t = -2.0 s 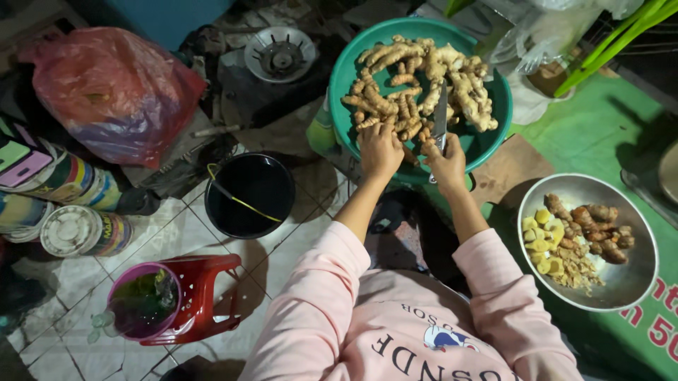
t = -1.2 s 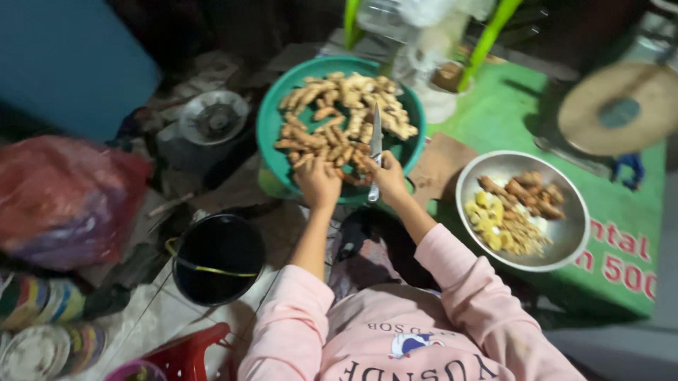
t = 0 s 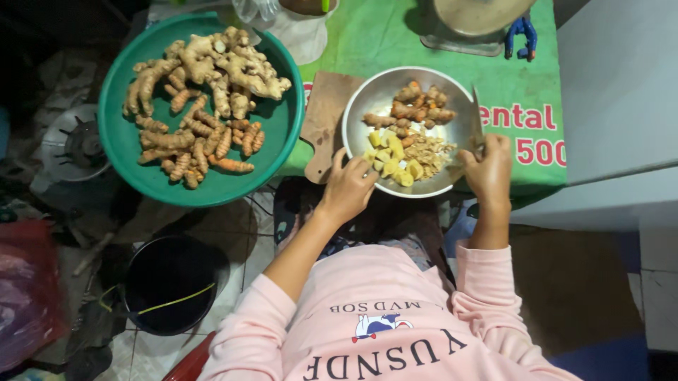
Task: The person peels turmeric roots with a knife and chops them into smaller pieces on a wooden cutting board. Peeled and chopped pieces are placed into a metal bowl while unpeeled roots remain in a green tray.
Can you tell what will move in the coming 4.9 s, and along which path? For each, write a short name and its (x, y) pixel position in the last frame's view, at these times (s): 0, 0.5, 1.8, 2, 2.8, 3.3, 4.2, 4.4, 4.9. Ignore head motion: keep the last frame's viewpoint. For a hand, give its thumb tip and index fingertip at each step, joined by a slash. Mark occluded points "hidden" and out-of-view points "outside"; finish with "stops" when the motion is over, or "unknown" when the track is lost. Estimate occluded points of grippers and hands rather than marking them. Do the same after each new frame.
kitchen knife: (478, 127) (455, 131) (463, 136) (454, 135) (457, 138) (456, 141) (494, 124) (512, 123) (542, 134)
metal bowl: (411, 131) (392, 136) (400, 130) (399, 132) (395, 133) (395, 135) (420, 131) (435, 129) (464, 127)
wooden cutting board: (327, 119) (327, 119) (327, 119) (327, 119) (327, 119) (327, 119) (327, 119) (327, 119) (341, 108)
left hand: (373, 186)/(374, 179) (354, 194)/(356, 184) (367, 143)/(371, 138) (380, 179)/(381, 158) (348, 134)/(351, 118) (388, 180)/(393, 172) (335, 144)/(330, 126) (334, 145)/(331, 131) (343, 150)/(330, 126)
right hand: (462, 155)/(476, 143) (445, 158)/(460, 144) (456, 156)/(468, 152) (445, 159)/(459, 155) (449, 160)/(461, 153) (446, 162)/(461, 156) (482, 145)/(486, 135) (495, 144)/(503, 135) (521, 155)/(533, 149)

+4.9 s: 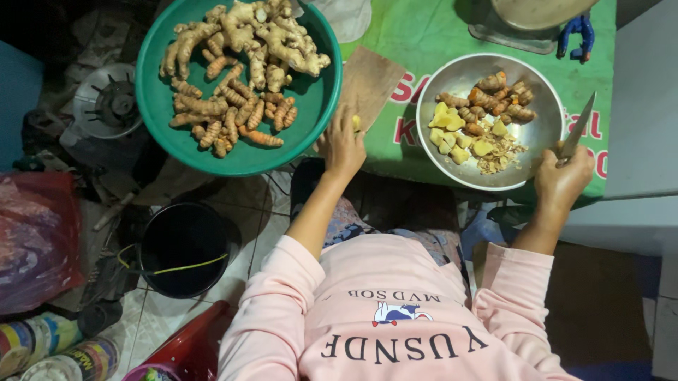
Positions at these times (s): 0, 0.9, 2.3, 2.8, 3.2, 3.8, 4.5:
kitchen knife: (574, 135) (442, 106) (518, 104) (521, 122) (471, 108) (504, 116) (459, 120)
metal bowl: (490, 122) (473, 116) (473, 113) (470, 117) (472, 121) (463, 113) (463, 124)
wooden cutting board: (363, 93) (363, 115) stops
peeled yellow ginger chunk: (355, 123) (415, 130) hidden hidden hidden hidden hidden
left hand: (361, 137)/(351, 111) (406, 141)/(409, 127) (448, 147)/(452, 144) (436, 137)/(437, 133) (423, 139)/(422, 121) (422, 173)/(416, 151) (419, 180)/(412, 159)
right hand: (549, 155)/(562, 150) (440, 127)/(449, 105) (498, 121)/(501, 119) (507, 141)/(514, 138) (462, 126)/(470, 112) (490, 133)/(501, 128) (449, 129)/(460, 107)

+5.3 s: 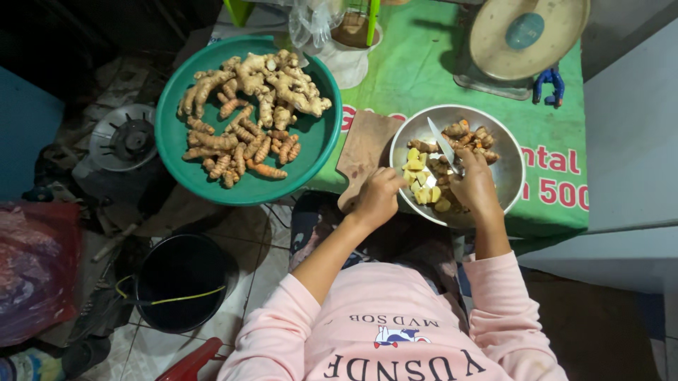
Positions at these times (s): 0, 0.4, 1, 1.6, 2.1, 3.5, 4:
kitchen knife: (447, 151) (434, 157) (431, 154) (426, 153) (417, 153) (484, 160) (494, 160)
left hand: (397, 190)/(405, 186) (413, 179)/(423, 172) (408, 183)/(416, 167) (403, 190)/(410, 172) (400, 192)/(405, 173) (413, 163)/(428, 150) (427, 176)/(442, 167)
right hand: (451, 177)/(458, 151) (446, 180)/(450, 156) (437, 180)/(444, 154) (430, 177)/(437, 155) (424, 174)/(431, 155) (467, 162)/(467, 157) (481, 157)/(481, 154)

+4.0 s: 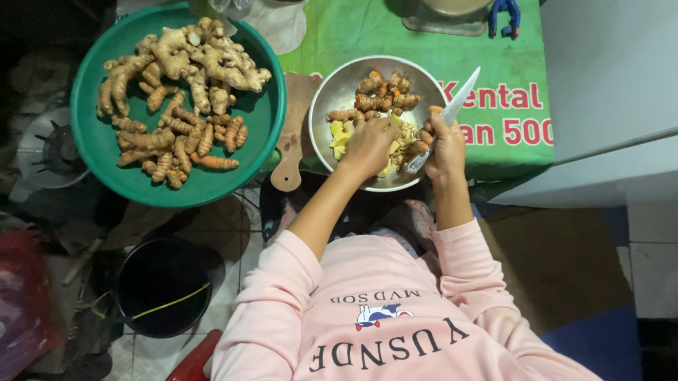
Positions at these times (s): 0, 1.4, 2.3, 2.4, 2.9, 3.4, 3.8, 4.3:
kitchen knife: (447, 116) (442, 73) (402, 84) (402, 93) (349, 146) (348, 146) (393, 137) hidden
metal bowl: (378, 123) (376, 123) (370, 126) (372, 128) (375, 127) (387, 123) (419, 109) (416, 108)
turmeric root with orange cut end: (432, 117) (405, 115) (392, 109) (389, 117) (320, 131) (305, 133) (318, 136) (314, 131)
left hand: (382, 143)/(396, 132) (356, 135)/(360, 127) (357, 150)/(353, 134) (365, 149)/(357, 132) (324, 140)/(313, 127) (312, 143)/(300, 132) (319, 144)/(311, 136) (314, 137)/(309, 131)
right hand: (433, 115)/(433, 112) (429, 97)/(431, 91) (393, 120)/(401, 91) (389, 130)/(394, 107) (344, 186)/(353, 154) (352, 183)/(360, 157) (383, 162)/(392, 124) (339, 172)/(334, 144)

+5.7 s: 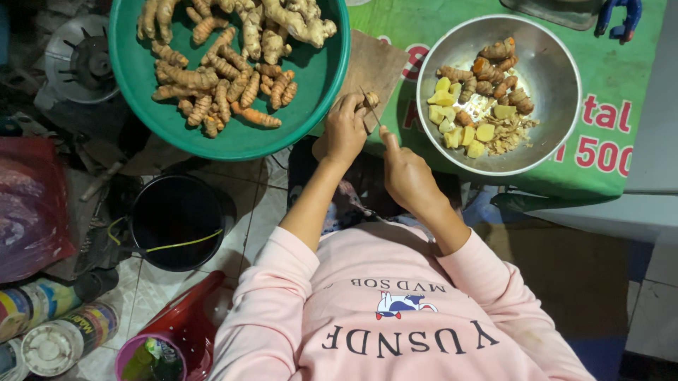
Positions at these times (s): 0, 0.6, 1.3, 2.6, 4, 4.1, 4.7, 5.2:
kitchen knife: (376, 119) (373, 115) (365, 108) (432, 126) (423, 165) (423, 166) (422, 157) (424, 159)
metal bowl: (498, 94) (498, 94) (498, 94) (489, 104) (463, 122) stops
turmeric root with orange cut end: (367, 102) (366, 103) (359, 103) (354, 122) (410, 139) (410, 140) (410, 147) (414, 152)
left hand: (363, 109)/(362, 99) (363, 110)/(362, 101) (359, 110)/(358, 107) (348, 116)/(348, 111) (401, 154)/(402, 136) (401, 153)/(401, 136) (407, 155)/(406, 142) (405, 156)/(409, 145)
right hand: (388, 155)/(384, 129) (384, 152)/(380, 126) (376, 145)/(374, 123) (432, 138)/(441, 128) (424, 185)/(436, 150) stops

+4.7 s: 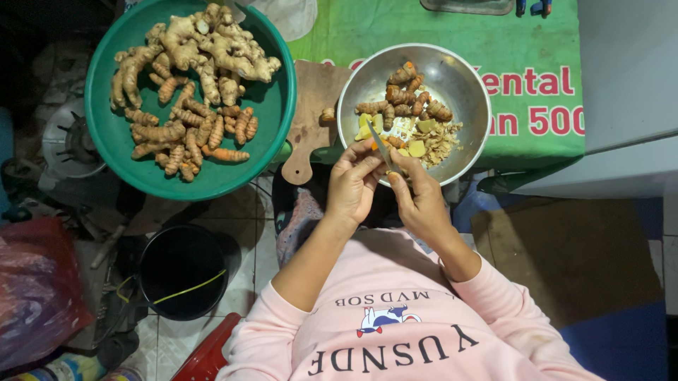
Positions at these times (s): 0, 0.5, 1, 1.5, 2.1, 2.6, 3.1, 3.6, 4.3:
kitchen knife: (385, 155) (387, 156) (387, 154) (388, 158) (421, 152) (393, 157) (387, 161) (387, 158) (386, 152)
left hand: (374, 155)/(372, 143) (373, 157)/(375, 145) (375, 157)/(380, 148) (379, 158)/(386, 143) (377, 157)/(383, 140) (374, 158)/(374, 144) stops
right hand: (393, 176)/(394, 154) (395, 178)/(395, 149) (396, 177)/(394, 160) (397, 179)/(393, 152) (428, 154)/(421, 139) (399, 177)/(404, 142) (393, 183)/(395, 149) (394, 178)/(394, 150) (394, 172)/(391, 159)

